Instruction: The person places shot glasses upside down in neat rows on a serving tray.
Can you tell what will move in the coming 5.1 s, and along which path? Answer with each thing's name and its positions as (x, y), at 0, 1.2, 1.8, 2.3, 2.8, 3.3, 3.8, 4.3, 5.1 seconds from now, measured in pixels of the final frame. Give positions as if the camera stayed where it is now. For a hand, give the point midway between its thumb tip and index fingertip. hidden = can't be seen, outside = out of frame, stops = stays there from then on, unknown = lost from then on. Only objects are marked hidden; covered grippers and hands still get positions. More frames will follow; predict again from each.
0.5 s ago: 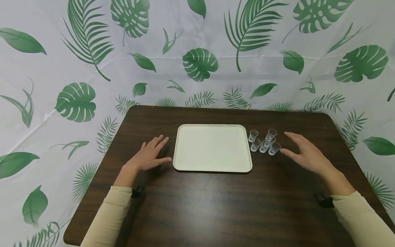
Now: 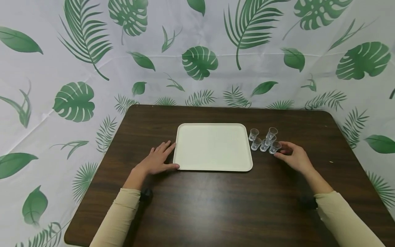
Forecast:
clear shot glass: (275, 148) (278, 148) (255, 132) (209, 139) (185, 141) stops
right hand: (278, 148) (278, 150) (257, 133) (210, 138) (186, 136) (184, 137) (184, 136) (196, 132) (256, 134)

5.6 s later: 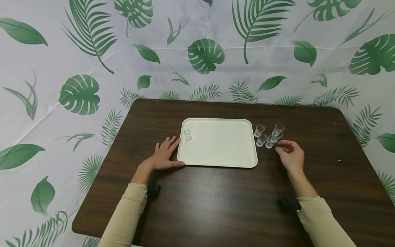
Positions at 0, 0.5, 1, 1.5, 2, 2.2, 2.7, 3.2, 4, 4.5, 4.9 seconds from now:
clear shot glass: (271, 142) (271, 141) (271, 141) (272, 143) (278, 146) (279, 144) (281, 133) (238, 132) (203, 139) (196, 137) (196, 136)
right hand: (280, 145) (273, 144) (272, 143) (273, 146) (278, 148) (279, 147) (281, 134) (240, 131) (204, 135) (198, 134) (198, 134)

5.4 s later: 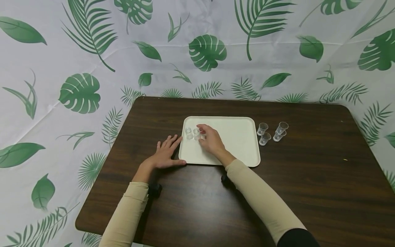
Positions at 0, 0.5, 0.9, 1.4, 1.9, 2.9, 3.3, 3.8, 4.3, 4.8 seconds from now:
clear shot glass: (280, 135) (280, 135) (280, 135) (280, 135) (280, 135) (279, 136) (279, 139) (284, 137) (291, 128) (277, 122)
right hand: (201, 132) (213, 134) (236, 127) (293, 125) (287, 138) (280, 139) (278, 141) (283, 140) (291, 130) (278, 122)

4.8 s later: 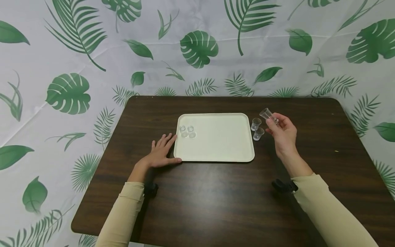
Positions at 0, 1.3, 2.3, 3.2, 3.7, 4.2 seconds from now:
clear shot glass: (269, 117) (210, 131) (199, 133) stops
right hand: (270, 117) (213, 127) (200, 129) (201, 130) (206, 126) (255, 110)

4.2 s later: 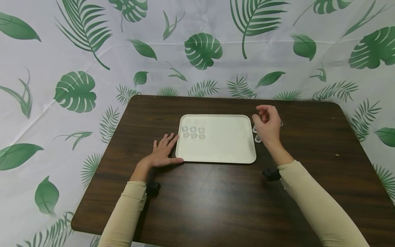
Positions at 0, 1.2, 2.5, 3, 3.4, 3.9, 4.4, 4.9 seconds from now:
clear shot glass: hidden (276, 126) (274, 127) (278, 124) (277, 114) (249, 112) (226, 123) (214, 132)
right hand: (258, 112) (278, 126) (274, 130) (276, 127) (277, 117) (252, 113) (227, 122) (215, 128)

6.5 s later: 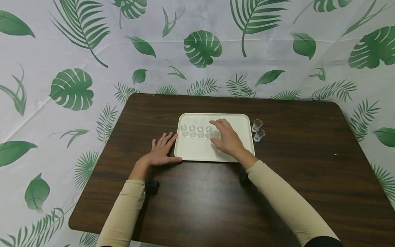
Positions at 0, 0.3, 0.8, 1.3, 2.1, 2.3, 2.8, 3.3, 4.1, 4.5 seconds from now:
clear shot glass: (259, 135) (259, 135) (259, 135) (259, 135) (259, 136) (259, 136) (261, 135) (263, 135) (257, 128) (243, 128)
right hand: (213, 130) (231, 126) (279, 118) (269, 134) (260, 138) (260, 138) (260, 138) (262, 138) (259, 130) (244, 128)

